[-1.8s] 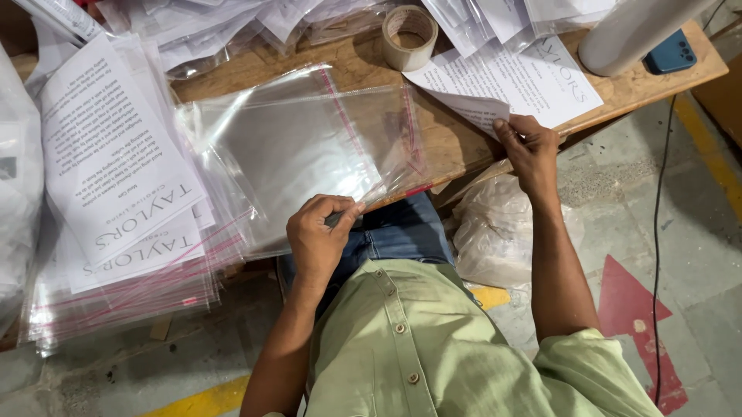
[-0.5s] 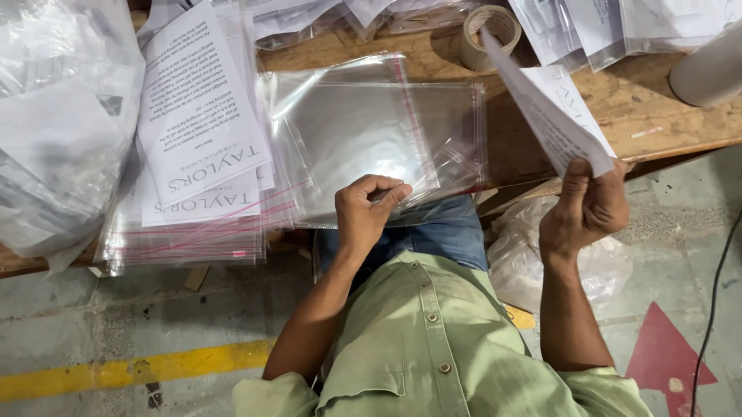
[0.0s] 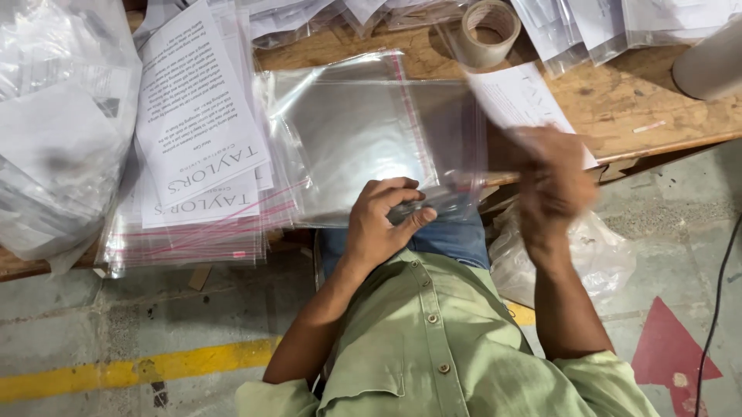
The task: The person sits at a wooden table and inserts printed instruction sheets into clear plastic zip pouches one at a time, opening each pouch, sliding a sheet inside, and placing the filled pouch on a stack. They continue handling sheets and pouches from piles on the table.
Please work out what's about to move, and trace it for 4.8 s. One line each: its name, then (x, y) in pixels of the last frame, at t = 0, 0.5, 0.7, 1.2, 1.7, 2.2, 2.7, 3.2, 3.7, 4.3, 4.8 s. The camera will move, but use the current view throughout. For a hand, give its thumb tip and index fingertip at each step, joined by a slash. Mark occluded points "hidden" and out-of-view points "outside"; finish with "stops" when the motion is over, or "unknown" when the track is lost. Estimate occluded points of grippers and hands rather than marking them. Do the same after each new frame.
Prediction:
printed instruction sheet: (524, 114) (462, 143) (493, 174) (628, 155) (607, 158) (544, 184) (510, 176) (402, 163) (409, 147) (468, 129) (295, 55)
single clear plastic pouch: (383, 148) (359, 144) (359, 144) (374, 149) (382, 151) (395, 157) (434, 170) (419, 167) (417, 154) (466, 142) (297, 69)
left hand: (430, 211)/(415, 196) (399, 184)/(394, 156) (413, 200)/(406, 163) (459, 178)/(425, 146) (429, 159)/(421, 162) (434, 167)/(430, 167) (459, 185)/(454, 179) (485, 200)/(484, 185) (476, 197)/(474, 186) (444, 222)/(469, 197) (235, 169)/(227, 130)
right hand: (516, 151)/(517, 142) (507, 179)/(545, 150) (555, 185)/(587, 167) (666, 204)/(686, 188) (652, 201)/(665, 192) (595, 208)/(600, 192) (564, 195)/(566, 182) (476, 189)/(467, 180) (477, 200)/(469, 205) (517, 185)/(510, 161) (316, 128)/(318, 126)

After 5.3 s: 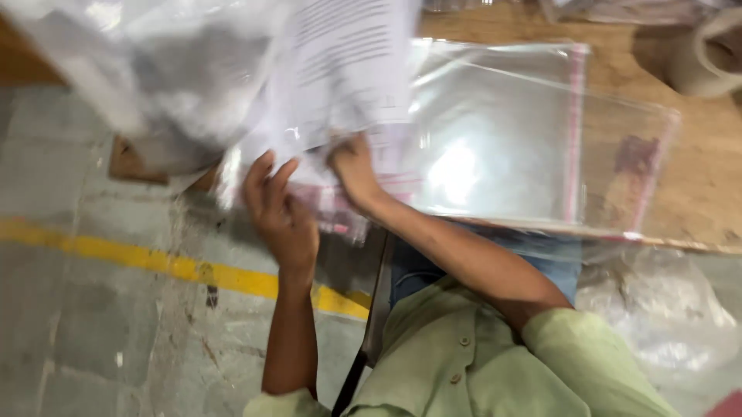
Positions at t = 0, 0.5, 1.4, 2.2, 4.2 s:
printed instruction sheet: (348, 52) (367, 61) stops
single clear plastic pouch: (348, 67) (372, 79) stops
bunch of empty clear pouches: (499, 133) (499, 133) (493, 139) (555, 115) (124, 271)
left hand: (294, 202)/(301, 165) (489, 246)/(529, 220) (449, 207)/(471, 166) (486, 195)/(513, 178) (168, 282)/(126, 295)
right hand: (328, 155)/(331, 163) (619, 174)/(677, 131) (514, 92)/(515, 55) outside/(722, 54) (676, 190)/(683, 128)

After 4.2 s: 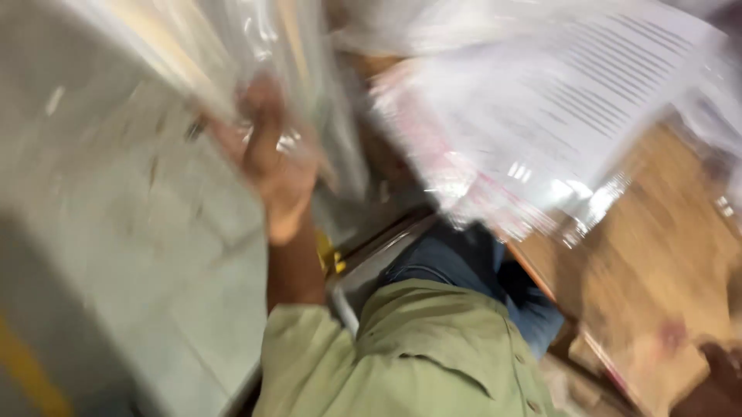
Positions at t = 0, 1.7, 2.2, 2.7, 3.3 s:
bunch of empty clear pouches: (249, 64) hidden hidden hidden outside
wooden drawer with papers: hidden hidden hidden (624, 363) (700, 400)
left hand: (275, 107)/(224, 85) (484, 207)/(494, 220) (465, 203)/(462, 199) (403, 261)/(405, 258) (446, 283)/(448, 278)

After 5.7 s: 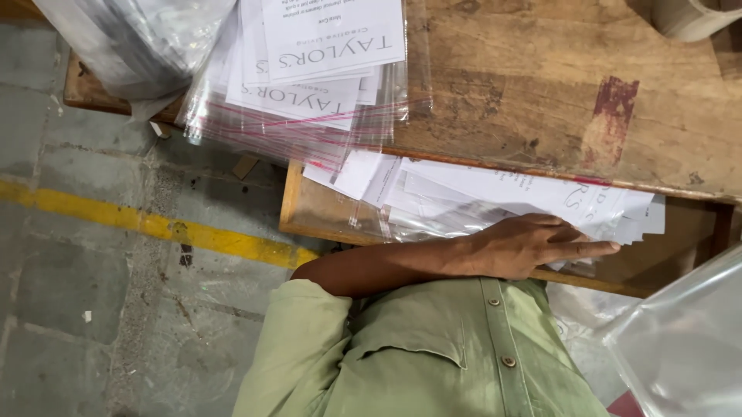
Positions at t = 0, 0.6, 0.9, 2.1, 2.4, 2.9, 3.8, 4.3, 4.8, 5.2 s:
printed instruction sheet: (334, 25) (334, 25) (334, 25) (334, 25) (334, 25) (306, 12) (315, 12) (313, 34) stops
single clear plastic pouch: (341, 46) (341, 46) (341, 46) (341, 46) (341, 46) (311, 30) (320, 30) (318, 58) stops
bunch of empty clear pouches: (690, 336) (636, 247) (615, 207) (582, 187) (592, 185) (589, 182) (611, 196) (639, 215) (634, 213) (632, 211)
stack of filled pouches: (301, 79) (301, 79) (301, 79) (301, 79) (301, 79) (273, 69) (278, 65) (281, 86) stops
left hand: (551, 254)/(615, 248) (556, 270)/(565, 207) (544, 251)/(539, 188) (524, 237)/(523, 203) (478, 211)/(465, 158) (332, 98)/(329, 66) (353, 145)/(328, 90) (423, 236)/(439, 211) (350, 205)/(355, 190) (342, 205)/(347, 193)
right hand: (719, 327)/(730, 313) (673, 290)/(697, 273) (656, 279)/(690, 246) (598, 248)/(629, 225) (599, 246)/(643, 225) (594, 242)/(631, 217) (613, 246)/(647, 229) (675, 304)/(649, 300) unknown

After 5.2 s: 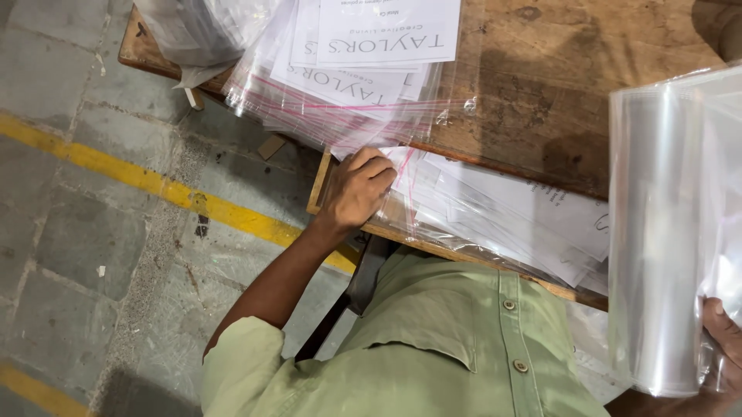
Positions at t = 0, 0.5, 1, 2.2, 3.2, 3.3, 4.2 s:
bunch of empty clear pouches: (675, 232) (710, 233) (719, 236) (607, 210) (566, 225) (565, 230) (563, 183)
left hand: (384, 184)/(392, 172) (390, 184)/(400, 173) (472, 223)/(485, 190) (559, 216)/(551, 188) (548, 245)/(563, 188) (602, 262)/(609, 181) (546, 184)/(549, 140)
right hand: (711, 310)/(692, 310) (719, 318)/(695, 310) (710, 336)/(707, 328) (592, 380)/(632, 291) (601, 317)/(602, 301) (576, 310)/(579, 290) (558, 285)/(585, 225)

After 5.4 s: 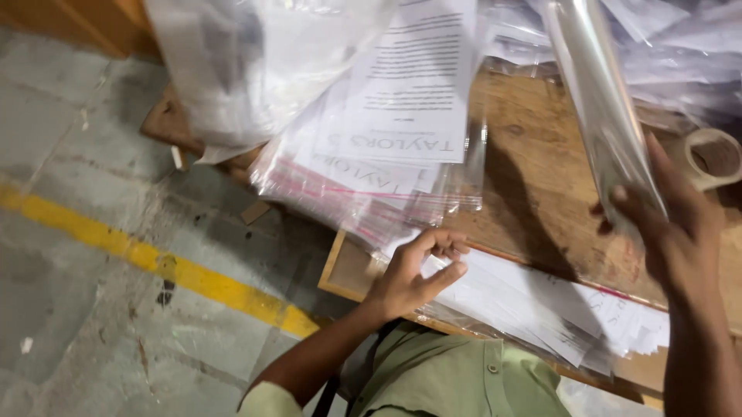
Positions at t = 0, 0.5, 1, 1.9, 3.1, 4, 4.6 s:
printed instruction sheet: (408, 79) (408, 79) (408, 79) (408, 79) (405, 76) (430, 76) (447, 105)
single clear plastic pouch: (409, 98) (409, 98) (409, 98) (409, 98) (405, 81) (428, 87) (443, 122)
wooden drawer with papers: (510, 307) (489, 299) (475, 295) hidden hidden hidden hidden
stack of filled pouches: (371, 133) (371, 133) (371, 133) (371, 133) (371, 122) (390, 107) (424, 139)
left hand: (465, 272)/(463, 243) (458, 283)/(463, 268) (458, 275)/(458, 264) (443, 247)/(452, 232) (357, 153)/(363, 115) (407, 172)/(408, 150) (504, 232)/(508, 219)
right hand: (612, 193)/(635, 139) (509, 2)/(510, 3) outside (669, 235)/(684, 230) (550, 219)/(553, 208) (549, 214)/(549, 205) (673, 214)/(706, 204)

